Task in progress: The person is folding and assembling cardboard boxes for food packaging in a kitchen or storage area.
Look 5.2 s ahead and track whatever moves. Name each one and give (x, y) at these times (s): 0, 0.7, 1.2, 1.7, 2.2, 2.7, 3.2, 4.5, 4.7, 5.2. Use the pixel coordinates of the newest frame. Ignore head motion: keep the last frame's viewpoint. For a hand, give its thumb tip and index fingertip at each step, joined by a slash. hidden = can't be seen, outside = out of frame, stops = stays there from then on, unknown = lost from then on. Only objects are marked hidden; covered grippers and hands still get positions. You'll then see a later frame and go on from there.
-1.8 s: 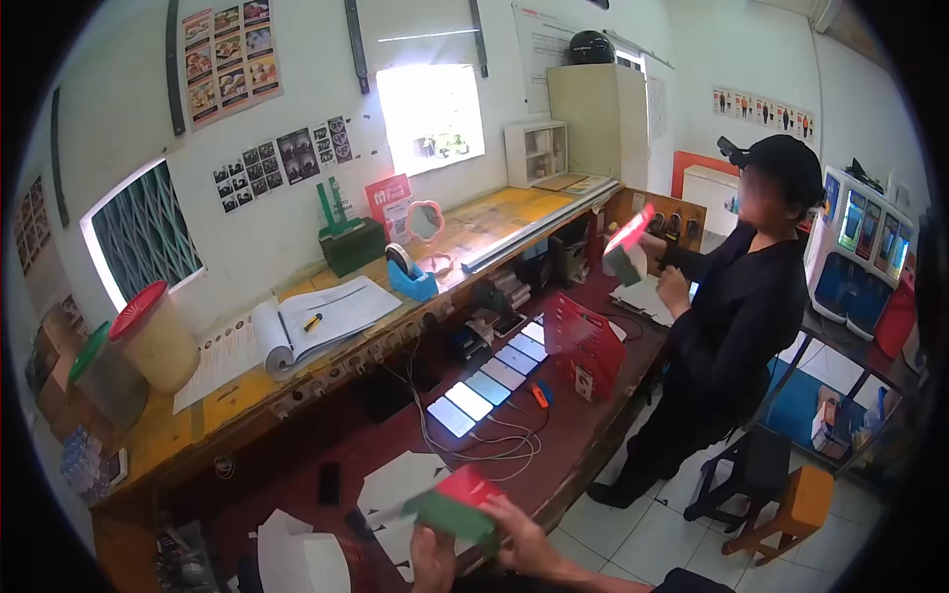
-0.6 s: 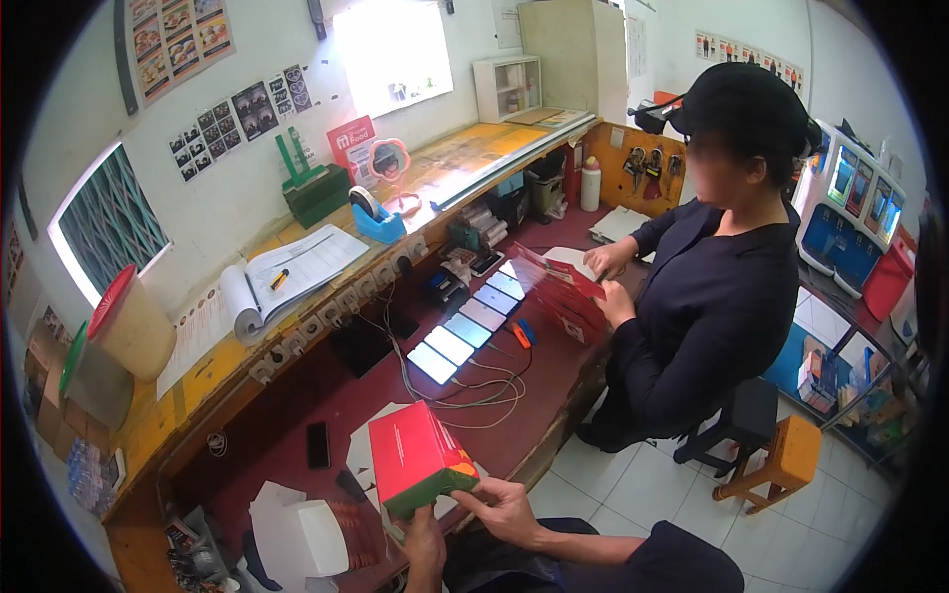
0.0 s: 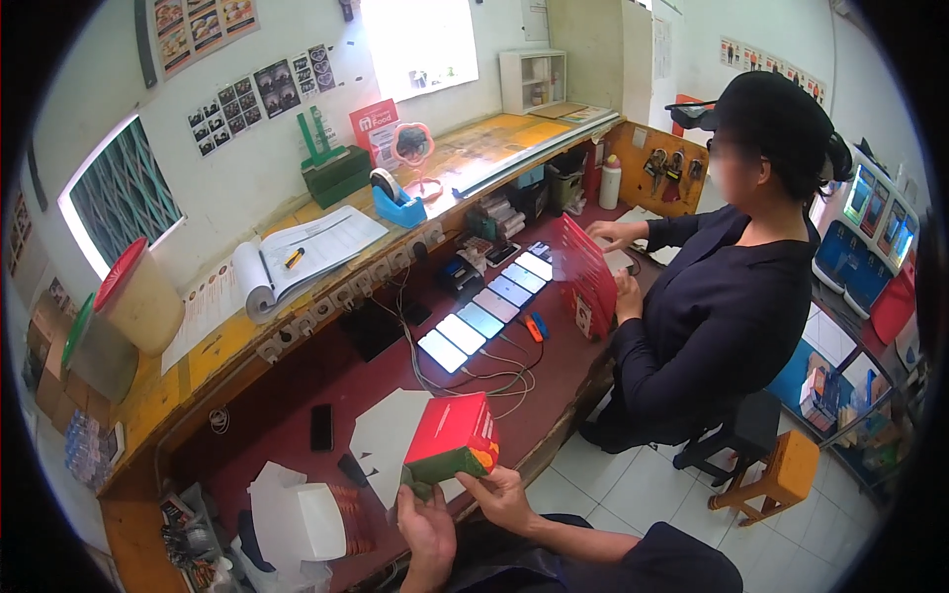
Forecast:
red and green cardboard food box: (451, 440) (405, 474) (317, 491) (282, 525) (271, 529) (284, 529) (290, 522) (309, 535) stops
stack of folded food boxes: (346, 520) (346, 520) (346, 520) (346, 520) (334, 541) (325, 527) (328, 517) (339, 541) (341, 543) (347, 538)
left hand: (396, 489)/(411, 474) (420, 485)/(421, 484) (381, 563)/(376, 559) (351, 565)/(345, 564) (353, 565)/(347, 564) (359, 564)/(353, 563) (337, 567)/(324, 564) (347, 573)/(334, 572) (334, 572)/(324, 571) (325, 576)/(317, 575)
right hand: (462, 478)/(457, 468) (439, 512)/(433, 497) (365, 456)/(364, 439) (300, 486)/(293, 481) (314, 539)/(307, 529) (358, 555)/(354, 547) (341, 557)/(336, 547) (329, 494)/(334, 492) (309, 491)/(322, 486) (360, 494)/(362, 480)

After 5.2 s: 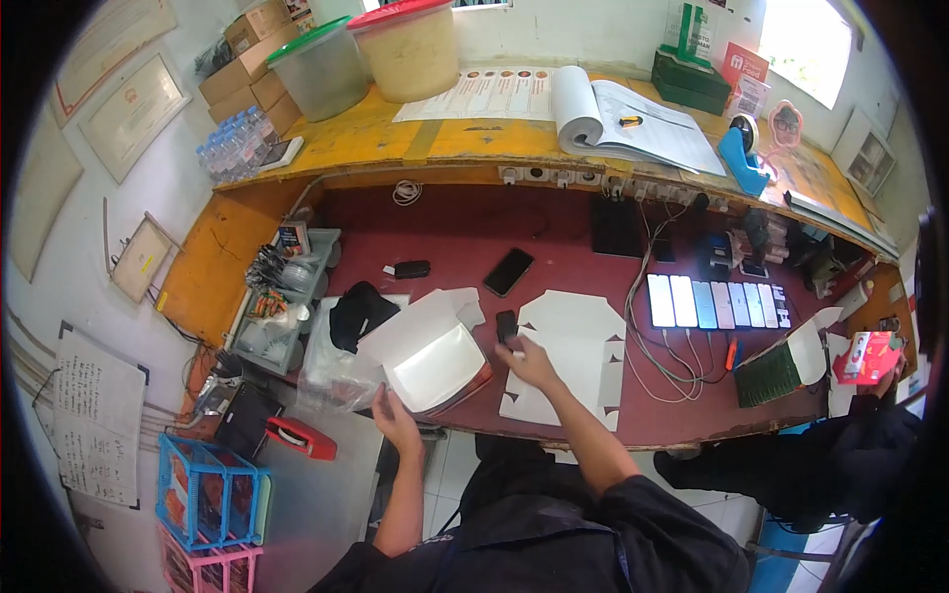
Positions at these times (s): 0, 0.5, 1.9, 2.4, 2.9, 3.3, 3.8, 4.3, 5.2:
red and green cardboard food box: (569, 353) (569, 353) (600, 469) (590, 457) (590, 459) (642, 409) (585, 352) (512, 367) (486, 365)
left hand: (394, 395)/(385, 386) (498, 438)/(495, 435) (567, 481)/(580, 475) (568, 477)/(567, 470) (593, 477)/(609, 453) (609, 482)/(617, 451) (549, 412)/(542, 385) (517, 400)/(500, 373) (472, 431)/(423, 394)
right hand: (499, 356)/(507, 342) (557, 412)/(555, 383) (605, 479)/(621, 462) (583, 486)/(587, 469) (618, 470)/(628, 451) (640, 427)/(637, 409) (639, 424)/(627, 404) (588, 436)/(601, 405) (536, 421)/(534, 393)

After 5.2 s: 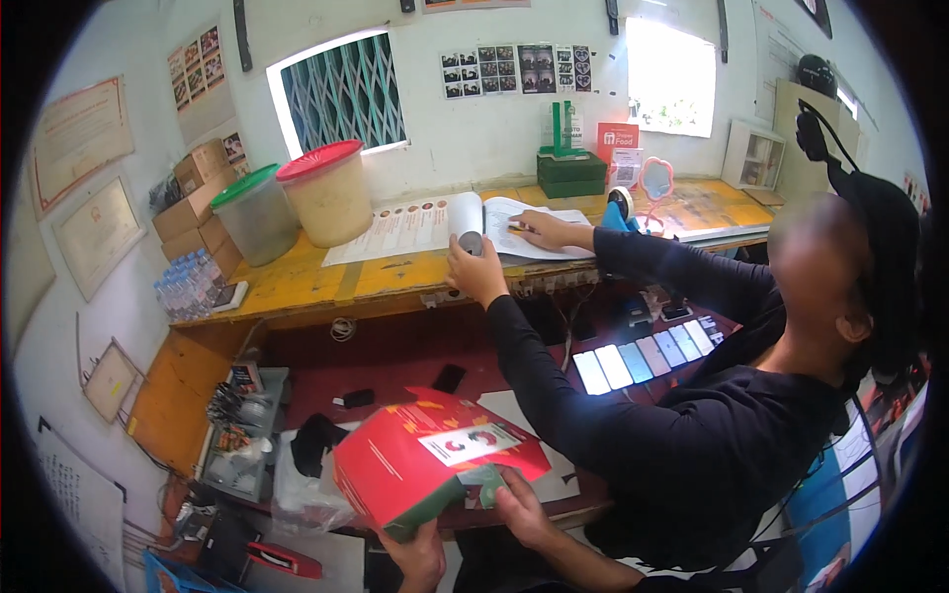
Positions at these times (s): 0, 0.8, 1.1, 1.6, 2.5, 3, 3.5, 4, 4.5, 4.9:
red and green cardboard food box: (433, 463) (448, 476) (549, 465) (522, 456) (570, 466) (541, 456) (540, 455) (555, 449) (576, 459) (590, 460)
left hand: (433, 514)/(383, 493) (431, 523)/(442, 503) (486, 529)/(464, 511) (498, 509)/(490, 491) (551, 460)/(555, 441) (542, 455)/(535, 431) (539, 476)/(533, 453) (548, 484)/(545, 461) (521, 470)/(535, 465) (544, 476)/(551, 474)
right hand: (485, 495)/(478, 474) (443, 520)/(448, 503) (486, 515)/(483, 495) (590, 465)/(639, 445) (589, 509)/(607, 476) (603, 488)/(579, 494) (569, 488)/(574, 484) (571, 486)/(565, 476) (569, 485)/(570, 478) (575, 485)/(579, 481)

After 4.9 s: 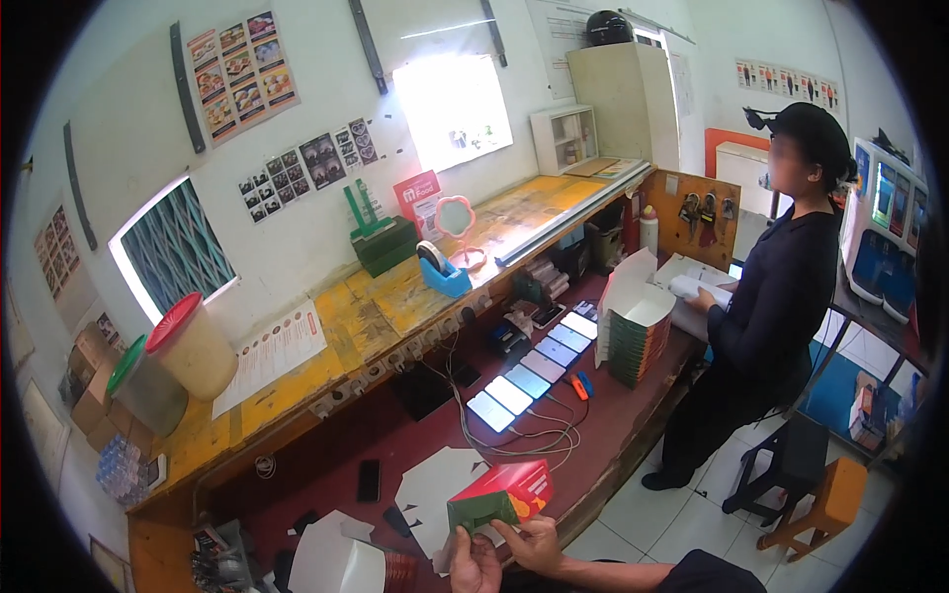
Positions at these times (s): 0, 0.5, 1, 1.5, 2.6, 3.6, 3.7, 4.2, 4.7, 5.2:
red and green cardboard food box: (500, 497) (507, 490) (446, 528) (455, 521) (508, 484) (416, 512) (417, 509) (434, 502) (440, 509) (443, 506)
stack of folded food boxes: (397, 571) (397, 571) (397, 571) (397, 571) (397, 571) (463, 554) (463, 551) (491, 543) (490, 545) (505, 521)
left hand: (468, 527)/(475, 523) (463, 526)/(487, 525) (468, 520)/(482, 515) (467, 564)/(446, 548) outside (447, 578)/(450, 565) (442, 579)/(445, 567) (447, 572)/(448, 567) (457, 574)/(457, 571) (449, 571)/(441, 568)
right hand: (494, 525)/(498, 519) (492, 534)/(489, 529) (490, 541)/(502, 502) (504, 528)/(510, 503) (555, 491)/(547, 489) (467, 501)/(467, 498) (465, 498)/(465, 496) (479, 482)/(478, 476) (477, 480)/(475, 472) (452, 559)/(453, 543)

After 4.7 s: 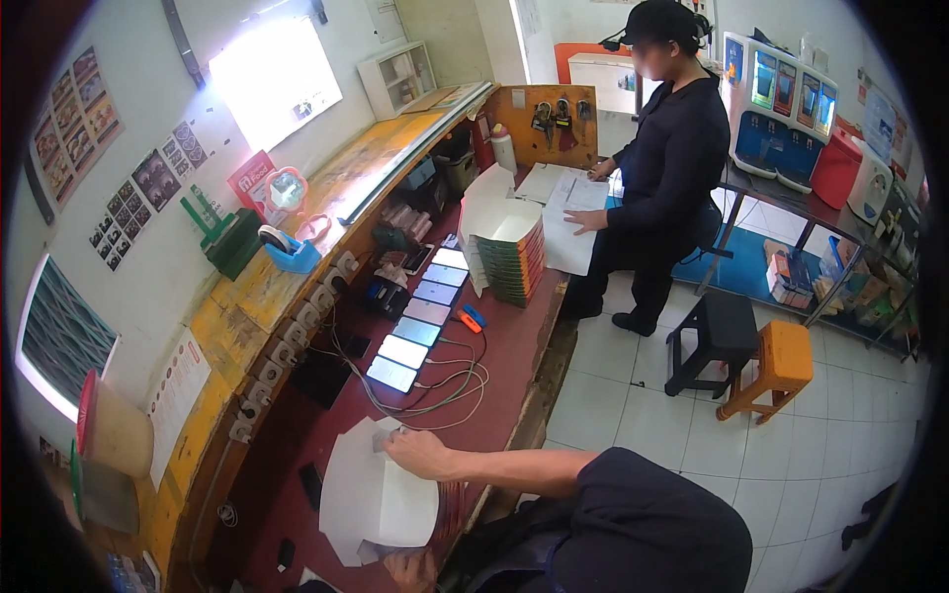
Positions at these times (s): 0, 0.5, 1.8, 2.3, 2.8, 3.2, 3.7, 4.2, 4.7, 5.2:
red and green cardboard food box: (381, 494) (374, 486) (326, 520) (335, 515) (335, 516) (336, 509) (350, 509) (370, 506) (272, 547) (266, 579)
stack of folded food boxes: (445, 511) (446, 484) (427, 492) (434, 486) (418, 507) (423, 503) (426, 502) (433, 497) (394, 550) (376, 573)
left hand: (430, 551)/(428, 549) (422, 550)/(414, 550) (398, 543)/(388, 539) (407, 543)/(395, 537) (412, 548)/(383, 552) (403, 545)/(387, 561) (403, 540)/(410, 534) (453, 526)/(448, 527) outside outside
right hand: (403, 451)/(397, 444) (414, 541)/(407, 524) (418, 537)/(418, 528) (425, 537)/(422, 530) (391, 456)/(385, 447) (392, 449)/(387, 446) (394, 450)/(399, 445) (433, 443)/(428, 450) (393, 506)/(386, 508) (464, 494)/(439, 492)

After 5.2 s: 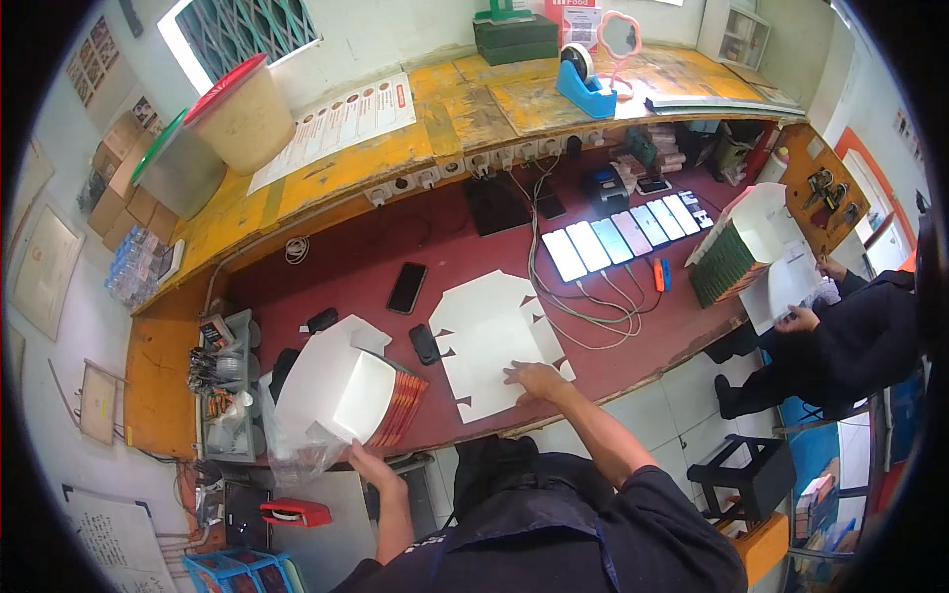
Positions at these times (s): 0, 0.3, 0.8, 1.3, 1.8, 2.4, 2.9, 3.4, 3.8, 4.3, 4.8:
red and green cardboard food box: (341, 393) (366, 413) stops
red and green cardboard box blank: (495, 341) (495, 341) (492, 342) (497, 342) (496, 341) (492, 295) (538, 411) (537, 465) (519, 452) (478, 358) (429, 379)
left hand: (355, 442)/(355, 435) (396, 457)/(406, 455) (465, 404)/(460, 402) (486, 416)/(479, 406) (510, 424)/(503, 405) (509, 419)/(497, 396) (497, 435)/(491, 412) (526, 465)/(532, 464) (507, 459)/(511, 450) (519, 528)/(549, 510) (423, 427)/(398, 398)
right hand: (523, 401)/(507, 383) (519, 404)/(508, 382) (513, 402)/(507, 387) (506, 385)/(509, 381) (500, 389)/(507, 385) (508, 332)/(502, 313) (577, 432)/(573, 424) (534, 457)/(540, 442) (517, 458)/(523, 448) (512, 408)/(501, 380) (480, 404)/(460, 388)

